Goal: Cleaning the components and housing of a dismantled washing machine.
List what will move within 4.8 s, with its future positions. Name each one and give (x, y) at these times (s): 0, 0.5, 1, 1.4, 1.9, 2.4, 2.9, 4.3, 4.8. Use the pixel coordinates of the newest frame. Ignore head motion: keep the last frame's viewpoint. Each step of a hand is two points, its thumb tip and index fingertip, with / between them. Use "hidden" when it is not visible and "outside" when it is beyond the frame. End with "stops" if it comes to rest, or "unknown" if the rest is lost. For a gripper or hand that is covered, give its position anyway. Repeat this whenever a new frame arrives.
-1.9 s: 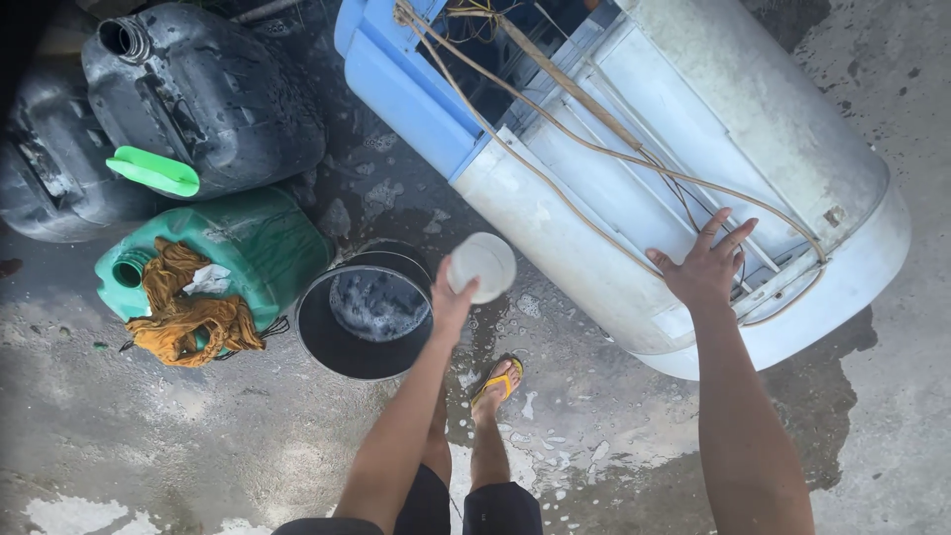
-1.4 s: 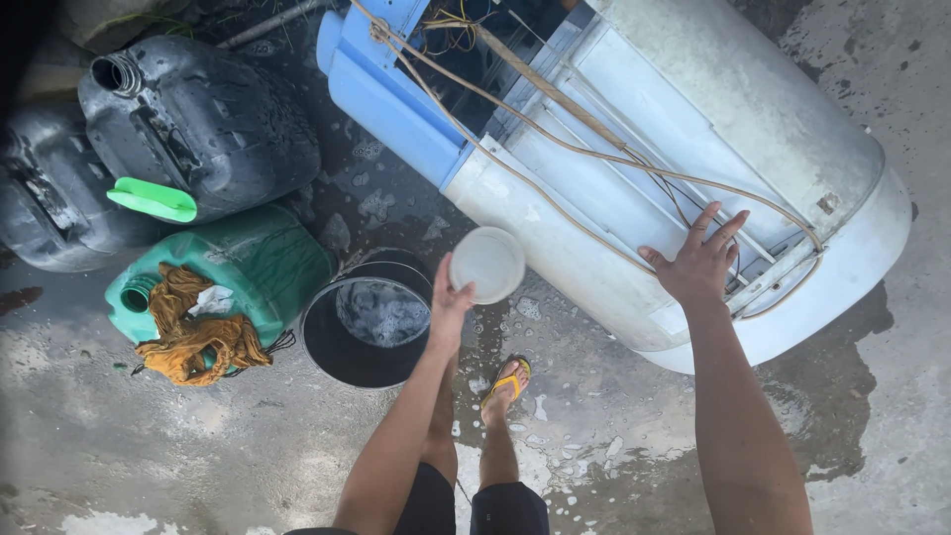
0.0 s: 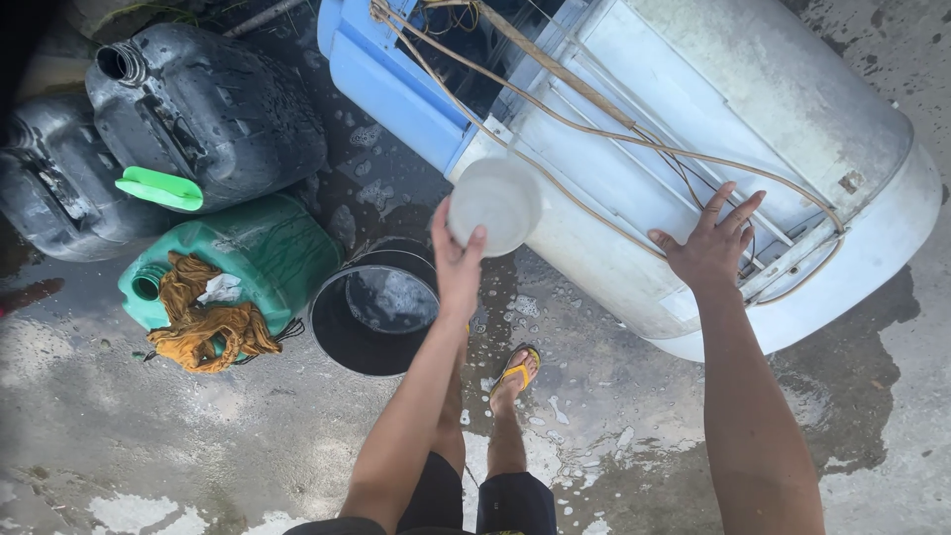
white plastic tub: (495, 207) (498, 158) (378, 301) (390, 313) (414, 301) (455, 236) (447, 239) (397, 313) (470, 328)
left hand: (484, 228)/(449, 202) (520, 162)/(449, 137) (392, 309)/(340, 309) (408, 310)/(367, 307) (416, 304)/(395, 297) (454, 251)/(422, 223) (439, 261)/(407, 231) (414, 312)/(379, 301) (472, 354)/(442, 324)
right hand: (648, 232)/(735, 184) (651, 234)/(739, 185) (657, 236)/(746, 184) (672, 235)/(764, 181) (670, 234)/(756, 180) (648, 238)/(738, 189) (650, 237)/(740, 188) unknown

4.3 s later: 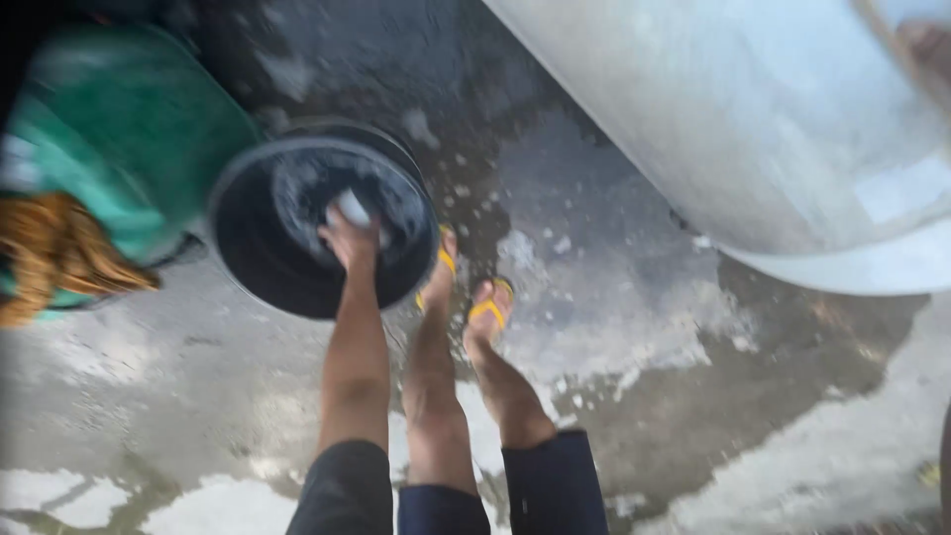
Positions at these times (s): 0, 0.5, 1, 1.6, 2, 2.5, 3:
white plastic tub: (355, 213) (470, 226) (558, 218) outside (354, 218) (363, 207) (363, 207)
white and blue washing machine: (773, 97) (773, 97) (773, 97) (773, 97) (773, 97) (701, 44) (633, 73)
left hand: (380, 210)/(329, 194) (472, 263)/(429, 218) (559, 237)/(516, 198) outside (366, 210)/(305, 220) (711, 147)/(732, 50) (637, 169)/(678, 96)

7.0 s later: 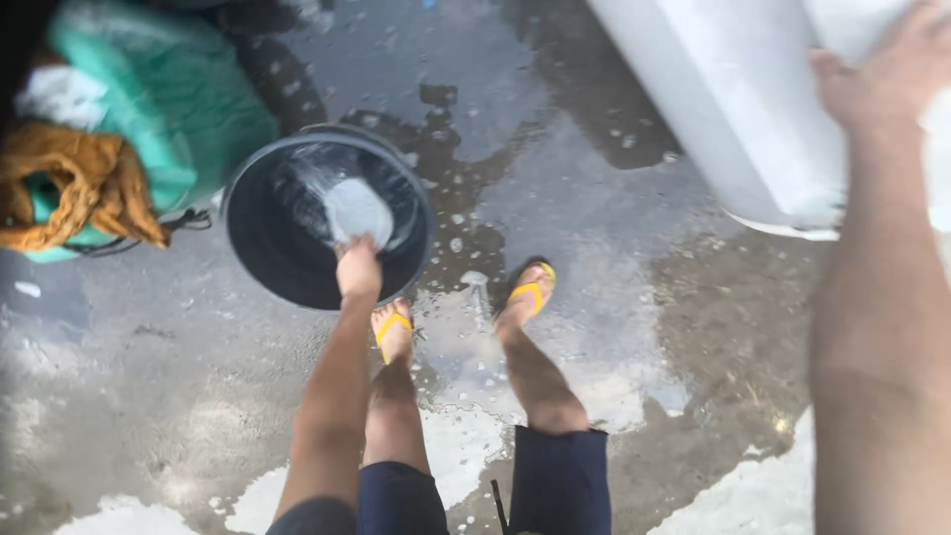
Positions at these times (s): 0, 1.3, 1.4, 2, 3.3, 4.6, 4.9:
white plastic tub: (358, 214) (612, 1) outside (416, 179) hidden hidden (393, 227)
white and blue washing machine: (773, 89) outside outside (906, 31) outside (782, 61) (775, 50)
left hand: (373, 251)/(372, 238) (640, 30)/outside outside (450, 203)/(393, 181) outside outside outside
right hand: (820, 56)/outside (880, 11)/outside (879, 10)/outside (882, 27)/outside (822, 184)/(863, 123) (948, 225)/outside outside

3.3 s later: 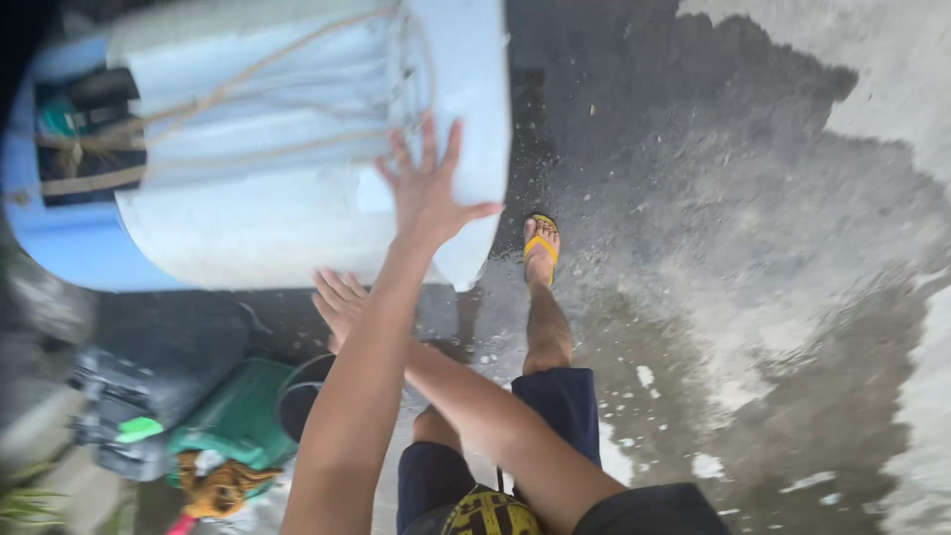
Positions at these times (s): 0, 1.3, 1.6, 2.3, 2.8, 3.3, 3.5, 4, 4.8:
white and blue washing machine: (275, 149) (356, 191) (345, 194) (351, 194) (339, 195) (315, 198) (313, 203) (367, 209) (438, 173)
left hand: (500, 215)/(457, 121) (249, 238)/(217, 233) (257, 233)/(224, 219) (198, 257)/(193, 252) (235, 292)/(212, 271) (236, 307)/(209, 292) (246, 315)/(211, 307) (393, 330)/(340, 306) (688, 233)/(683, 219)
right hand: (331, 337)/(317, 295) (529, 178)/(544, 147) (508, 181)/(534, 149) (507, 170)/(535, 137) (495, 179)/(531, 151) (533, 170)/(558, 140) (573, 169)/(565, 139) (492, 287)/(522, 233) (624, 275)/(632, 242)

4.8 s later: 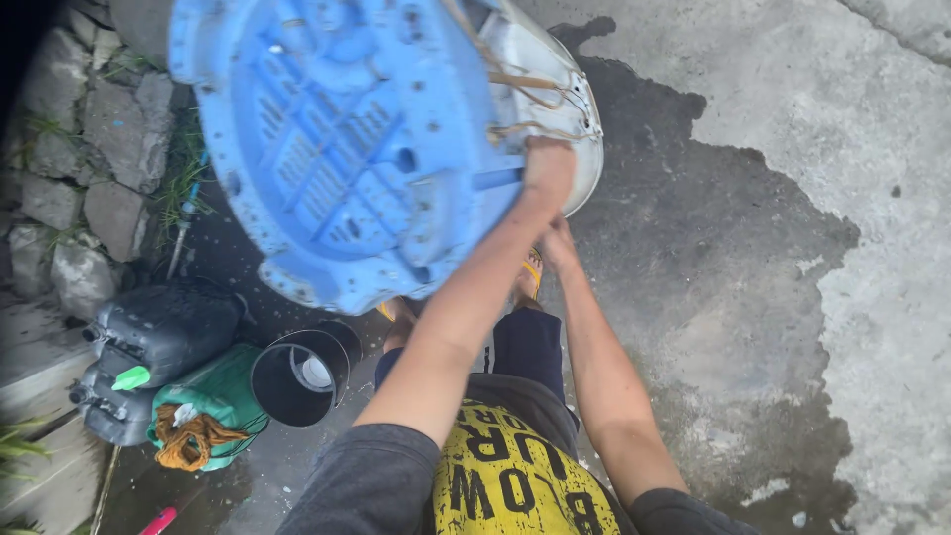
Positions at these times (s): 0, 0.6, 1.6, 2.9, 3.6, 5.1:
white plastic tub: (316, 372) (316, 372) (316, 372) (316, 372) (309, 347) (480, 403)
white and blue washing machine: (394, 141) (435, 131) (487, 195) (600, 128) stops
left hand: (561, 167)/(559, 159) (638, 219)/(640, 186) (532, 348)/(543, 327) (304, 415)/(297, 403) (335, 354)/(336, 351) (437, 294)/(434, 282)
right hand: (532, 217)/(544, 201) (576, 187)/(567, 159) (627, 288)/(587, 252) (347, 405)/(340, 387) (323, 355)/(302, 351) (506, 416)/(530, 375)

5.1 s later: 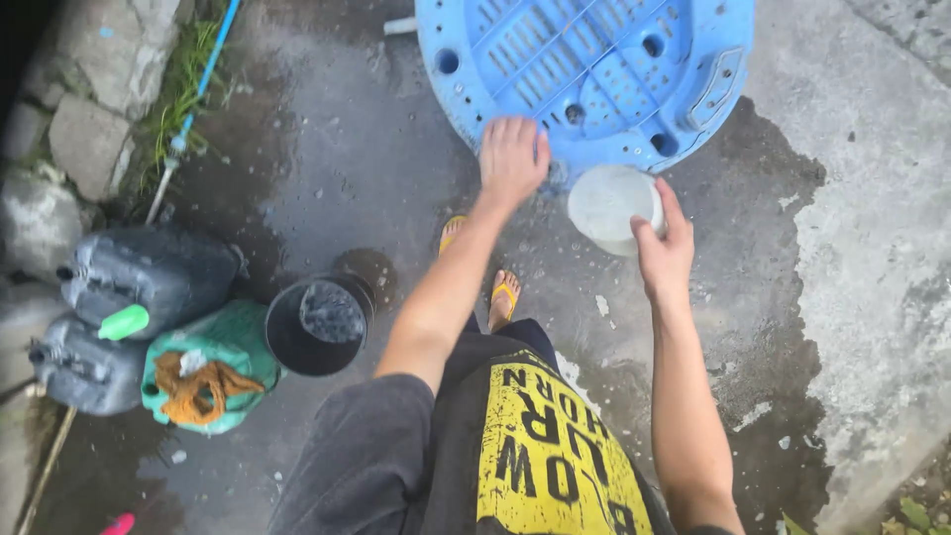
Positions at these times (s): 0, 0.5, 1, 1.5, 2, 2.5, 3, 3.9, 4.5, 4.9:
white plastic tub: (615, 208) (557, 126) outside outside (626, 53) (401, 216) (338, 337) (317, 352) (623, 245) (706, 229)
left hand: (545, 138)/(535, 134) (453, 45)/(425, 2) (459, 18)/outside outside (442, 33)/outside (337, 217)/(334, 227) (342, 360)/(329, 359) (293, 359)/(287, 342) (533, 197)/(530, 173) (639, 172)/(633, 124)
right hand: (637, 221)/(657, 181) (580, 129)/(608, 97) (548, 8)/outside outside (643, 78)/(684, 40) (432, 200)/(435, 170) (343, 341)/(333, 313) (347, 350)/(331, 325) (643, 269)/(664, 229) (724, 264)/(750, 238)

